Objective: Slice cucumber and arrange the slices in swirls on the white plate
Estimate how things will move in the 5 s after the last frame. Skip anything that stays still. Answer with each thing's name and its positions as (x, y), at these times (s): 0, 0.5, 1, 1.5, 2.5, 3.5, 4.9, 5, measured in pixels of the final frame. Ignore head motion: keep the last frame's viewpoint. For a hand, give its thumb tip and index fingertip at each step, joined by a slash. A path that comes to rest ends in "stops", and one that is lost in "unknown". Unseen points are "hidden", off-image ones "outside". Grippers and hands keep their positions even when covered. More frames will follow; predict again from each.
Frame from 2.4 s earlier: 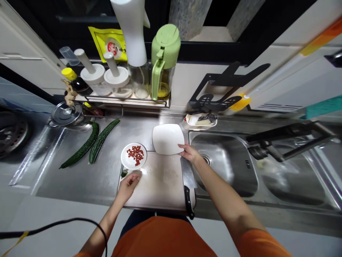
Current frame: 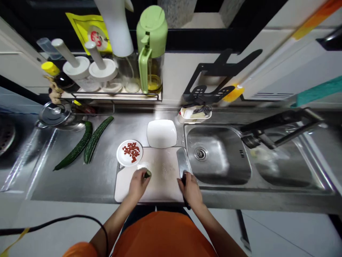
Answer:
black-handled kitchen knife: (184, 168) (186, 166) (169, 172) (165, 170) (167, 178) (167, 177) (164, 174) (164, 174)
short cucumber piece: (148, 174) (161, 172) (158, 171) (158, 170) (157, 169) stops
left hand: (148, 177)/(147, 173) (161, 175)/(161, 169) (158, 174)/(160, 170) (158, 175)/(160, 170) (156, 175)/(159, 172) stops
right hand: (181, 179)/(184, 173) (188, 182)/(190, 176) (176, 185)/(172, 181) (175, 187)/(169, 180) (185, 199)/(173, 188) (185, 198)/(173, 188) (180, 192)/(169, 184) (180, 191)/(169, 184)

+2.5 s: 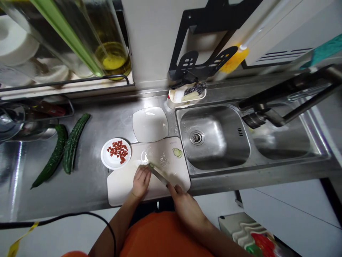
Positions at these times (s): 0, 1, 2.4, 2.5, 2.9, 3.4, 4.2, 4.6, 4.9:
black-handled kitchen knife: (160, 176) (160, 176) (157, 173) (157, 173) (156, 171) (153, 168) (157, 168) (161, 176) (161, 176)
right hand: (182, 196)/(168, 184) (182, 195)/(168, 184) (176, 189)/(164, 180) (175, 189)/(164, 180) (173, 186)/(162, 179) (168, 180)/(160, 175) (175, 186)/(165, 178) (179, 195)/(168, 188) (179, 195)/(168, 188)

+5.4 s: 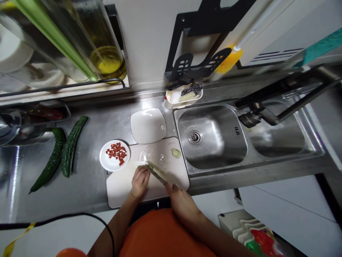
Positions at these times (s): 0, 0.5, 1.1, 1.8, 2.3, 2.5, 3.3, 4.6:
black-handled kitchen knife: (159, 176) (157, 174) (155, 173) (153, 169) (151, 167) (155, 166) (157, 176) (155, 173)
right hand: (177, 193)/(166, 186) (174, 190)/(165, 185) (173, 189)/(164, 184) (168, 183)/(160, 178) (166, 180)/(159, 177) (170, 183)/(162, 178) (176, 194)/(166, 188) (172, 189)/(163, 182)

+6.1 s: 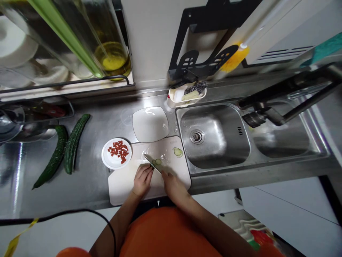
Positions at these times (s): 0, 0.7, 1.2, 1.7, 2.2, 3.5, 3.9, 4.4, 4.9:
black-handled kitchen knife: (154, 165) (160, 175) (160, 175) (158, 173) (157, 171) (154, 168) (153, 166) (159, 173) (160, 176)
right hand: (169, 179)/(162, 175) (177, 191)/(168, 188) (178, 192)/(169, 188) (176, 190)/(166, 186) (174, 187)/(165, 182) (169, 181)/(162, 177) (167, 180)/(161, 177) (178, 192)/(169, 186) (179, 194)/(170, 189)

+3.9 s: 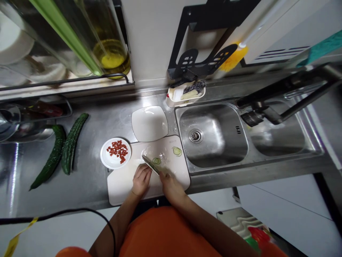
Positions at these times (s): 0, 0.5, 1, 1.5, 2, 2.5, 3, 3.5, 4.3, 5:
black-handled kitchen knife: (152, 166) (158, 173) (160, 176) (160, 176) (158, 174) (157, 172) (155, 169) (154, 167) (157, 172) (160, 176)
right hand: (167, 179)/(160, 177) (177, 191)/(168, 185) (179, 193)/(170, 188) (179, 193)/(169, 189) (177, 190)/(168, 186) (175, 188)/(166, 185) (171, 185)/(163, 181) (168, 181)/(162, 179) (175, 188)/(167, 184) (177, 192)/(169, 188)

